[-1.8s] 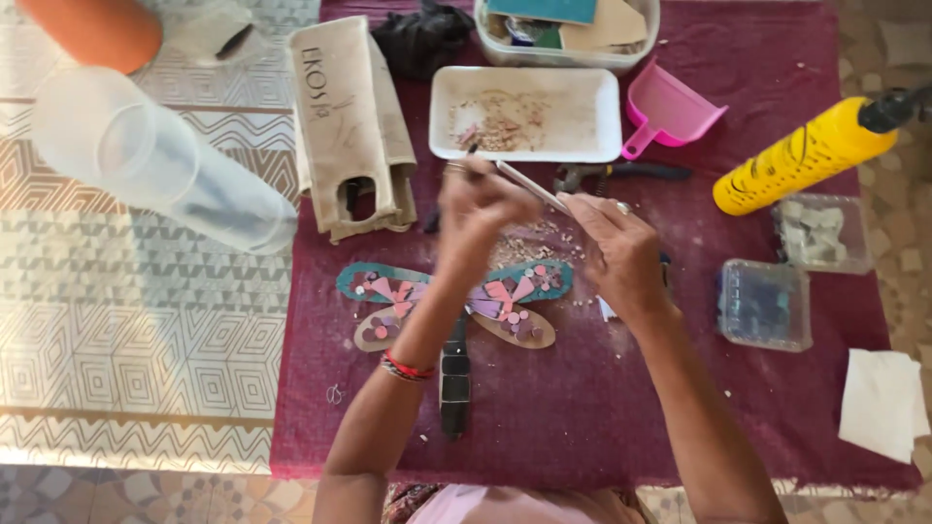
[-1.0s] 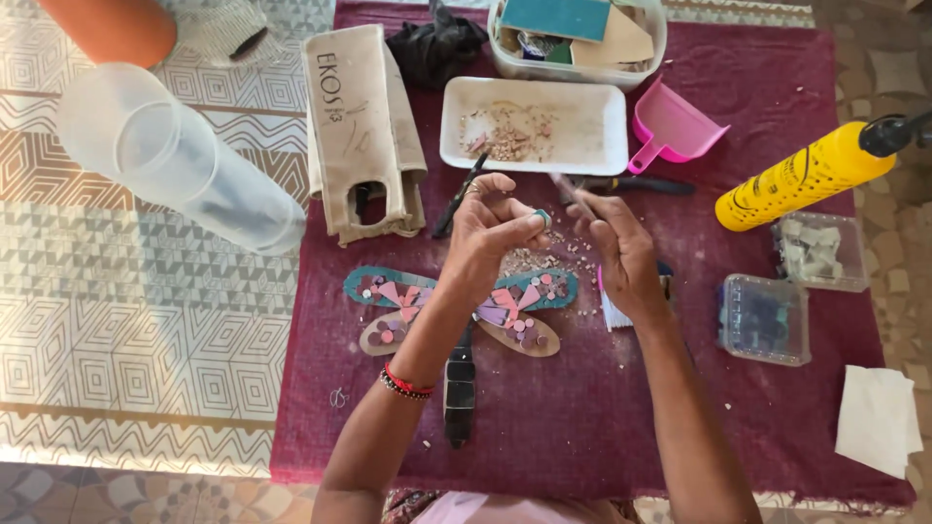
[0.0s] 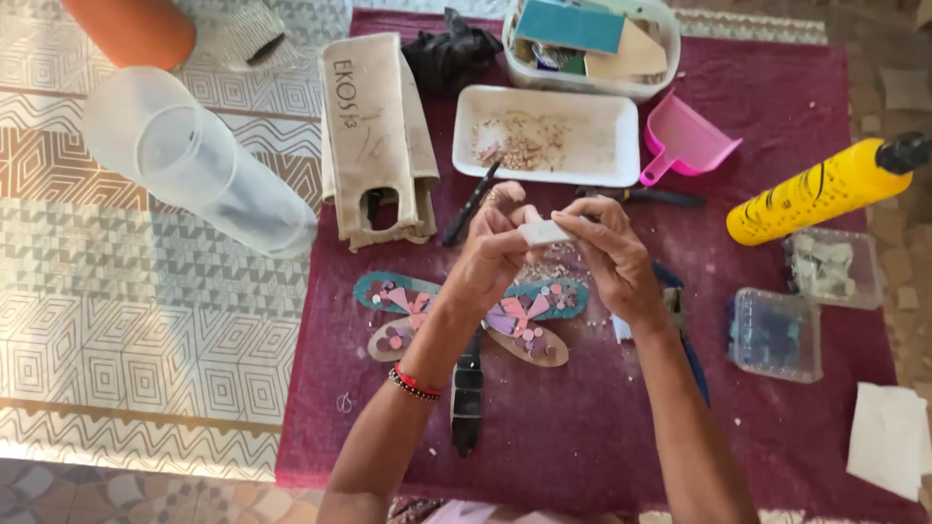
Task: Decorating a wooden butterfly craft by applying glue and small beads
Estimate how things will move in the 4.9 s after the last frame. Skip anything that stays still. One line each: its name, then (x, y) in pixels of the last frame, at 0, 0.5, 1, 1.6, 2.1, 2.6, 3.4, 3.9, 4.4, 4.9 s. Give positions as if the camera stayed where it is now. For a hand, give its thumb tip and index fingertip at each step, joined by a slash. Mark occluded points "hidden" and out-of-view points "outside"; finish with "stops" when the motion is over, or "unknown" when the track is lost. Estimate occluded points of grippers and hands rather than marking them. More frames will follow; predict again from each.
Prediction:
flat whitish sanding file: (553, 231) (597, 219) (555, 220) (556, 221) (550, 218) (550, 216) stops
left hand: (539, 238)/(520, 192) (542, 225)/(503, 187) (549, 225)/(504, 199) (542, 217)/(500, 195) (547, 223)/(511, 203) (546, 216)/(501, 198) (535, 214)/(498, 196) (538, 217)/(496, 199) (537, 217)/(499, 201) (534, 216)/(503, 203)
right hand: (572, 241)/(555, 218) (611, 240)/(602, 210) (581, 242)/(562, 219) (577, 243)/(560, 220) (575, 242)/(557, 218) (575, 239)/(557, 217) (565, 232)/(545, 210) (566, 234)/(546, 212) (572, 236)/(551, 214) (576, 236)/(551, 210)

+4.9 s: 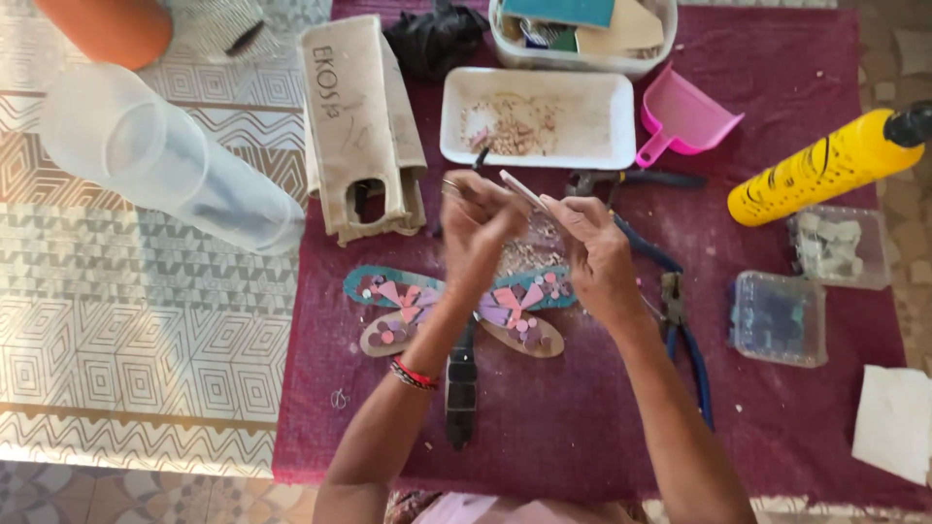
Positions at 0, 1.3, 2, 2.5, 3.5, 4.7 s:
flat whitish sanding file: (534, 199) (561, 203) (532, 193) (537, 195) (539, 201) (585, 197)
left hand: (522, 205)/(489, 192) (522, 200)/(475, 188) (545, 216)/(501, 195) (541, 217)/(493, 196) (532, 218)/(491, 202) (534, 202)/(522, 196)
right hand: (566, 225)/(540, 198) (582, 226)/(569, 198) (559, 215)/(538, 191) (563, 220)/(543, 194) (569, 226)/(546, 201) (613, 225)/(598, 196)

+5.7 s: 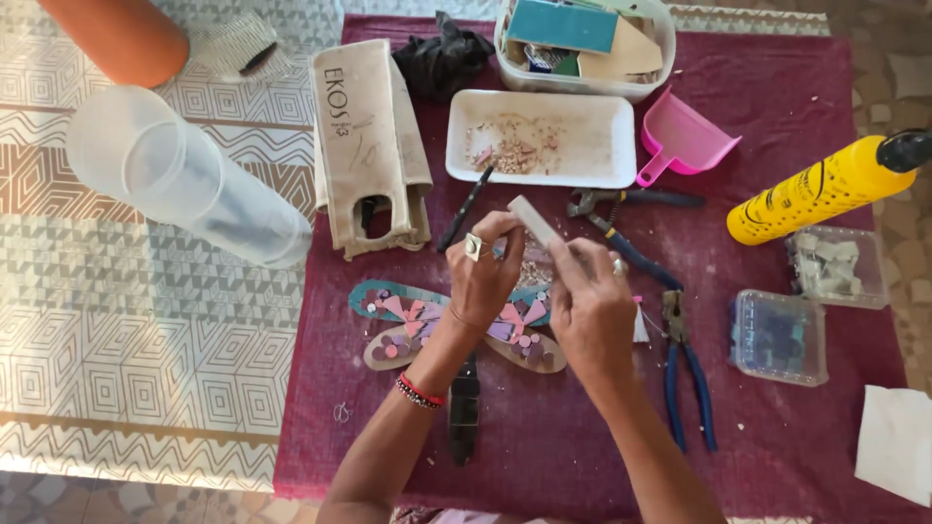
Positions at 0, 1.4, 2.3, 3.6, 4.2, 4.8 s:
flat whitish sanding file: (543, 230) (549, 221) (535, 216) (536, 220) (584, 206) (545, 219)
right hand: (559, 269)/(545, 239) (559, 253)/(553, 229) (548, 252)/(544, 225) (547, 258)/(538, 229) (597, 238)/(589, 212) (560, 250)/(549, 224)

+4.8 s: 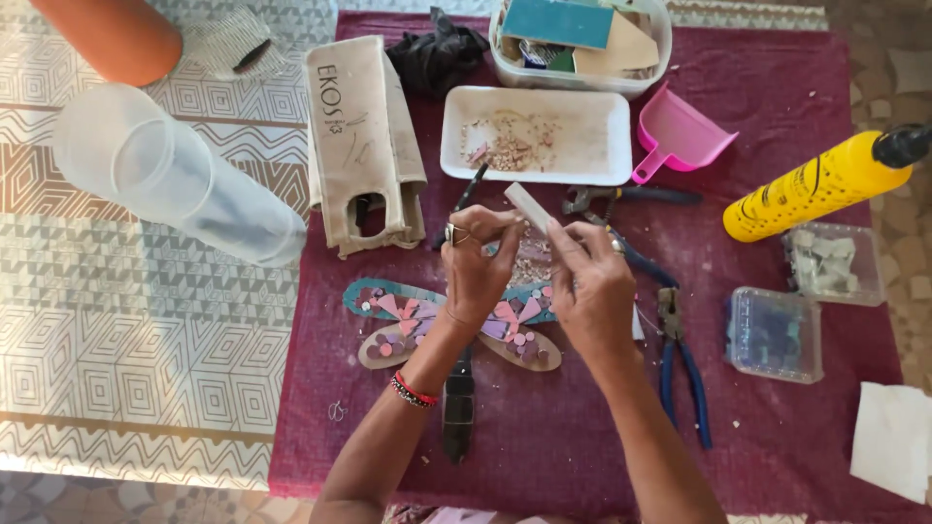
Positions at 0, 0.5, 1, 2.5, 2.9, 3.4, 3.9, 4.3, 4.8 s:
flat whitish sanding file: (539, 217) (583, 213) (551, 229) (539, 235) (540, 238) (540, 238) (628, 224) (615, 232) (610, 235)
small teal mosaic tile piece: (521, 218) (522, 221) (537, 235) hidden hidden hidden (527, 214) (522, 208) (531, 216)
left hand: (524, 220)/(516, 219) (529, 227)/(498, 215) (538, 242)/(499, 207) (544, 257)/(517, 199) (551, 261)/(525, 201) (561, 264)/(535, 203) (523, 222)/(523, 195) (523, 215)/(520, 198) (528, 215)/(528, 211)
right hand: (554, 248)/(543, 222) (600, 242)/(589, 219) (572, 247)/(559, 235) (564, 253)/(551, 243) (564, 255)/(550, 246) (569, 258)/(553, 245) (642, 250)/(636, 224) (633, 260)/(628, 235) (629, 263)/(627, 238)

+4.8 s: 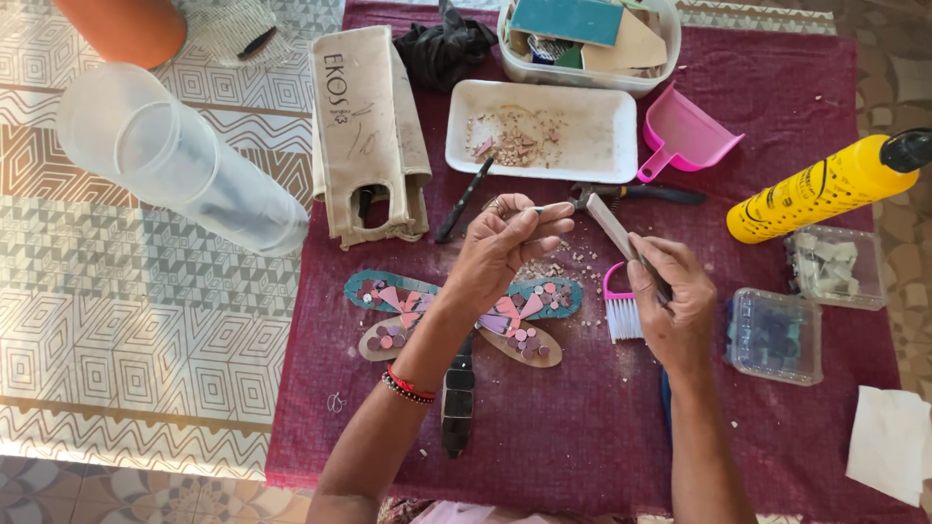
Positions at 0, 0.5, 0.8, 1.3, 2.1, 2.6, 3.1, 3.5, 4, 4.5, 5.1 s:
flat whitish sanding file: (616, 233) (606, 236) (554, 232) (569, 240) (568, 245) (550, 235) (578, 244) (554, 239) (669, 250) (684, 271) (684, 271)
small teal mosaic tile piece: (537, 211) (550, 225) hidden hidden hidden hidden (544, 227) (541, 222) (537, 215) (497, 276) (485, 300)
left hand: (535, 210)/(535, 206) (550, 235)/(524, 195) (561, 247)/(526, 203) (557, 248)/(518, 204) (569, 254)/(529, 198) (570, 255)/(534, 204) (553, 241)/(514, 189) (578, 263)/(545, 208) (541, 227)/(530, 205) (498, 293)/(500, 250) (450, 286)/(457, 248)
right hand: (635, 261)/(633, 236) (626, 263)/(621, 242) (581, 252)/(569, 239) (593, 259)/(581, 249) (591, 267)/(577, 254) (571, 252)/(561, 241) (597, 269)/(589, 256) (576, 259)/(565, 245) (678, 268)/(688, 246) (507, 299)/(494, 277) (492, 303)/(483, 298)

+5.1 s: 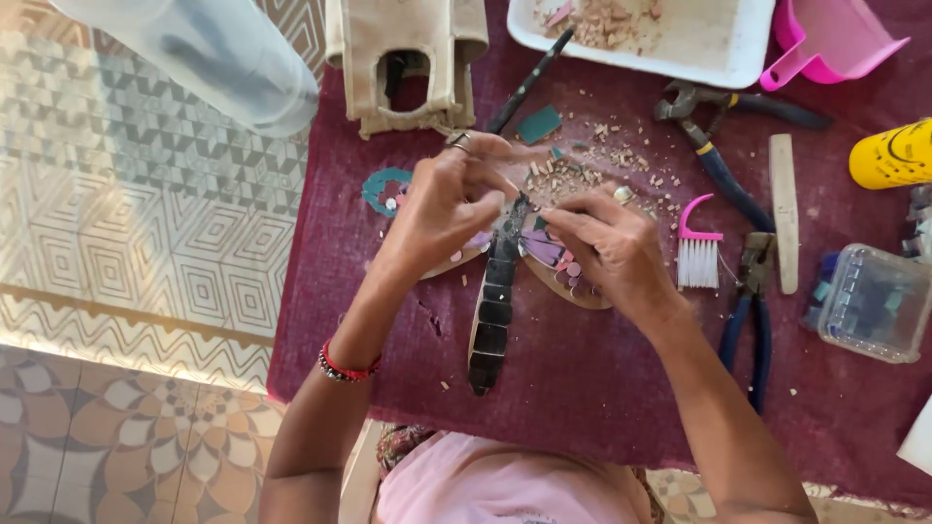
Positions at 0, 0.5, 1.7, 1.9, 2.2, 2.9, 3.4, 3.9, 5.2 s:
left hand: (499, 199)/(514, 149) (496, 195)/(512, 177) (525, 231)/(529, 225) (523, 233)/(526, 228) (525, 234)/(523, 228) (518, 229)/(513, 225) (511, 237)/(508, 232) (509, 237)/(506, 226) (541, 230)/(539, 207)
right hand: (548, 226)/(537, 219) (546, 220)/(527, 218) (544, 221)/(529, 199) (565, 210)/(546, 191) (562, 222)/(532, 205) (559, 222)/(532, 215) (560, 222)/(538, 231) (555, 223)/(542, 237) (565, 223)/(538, 205)

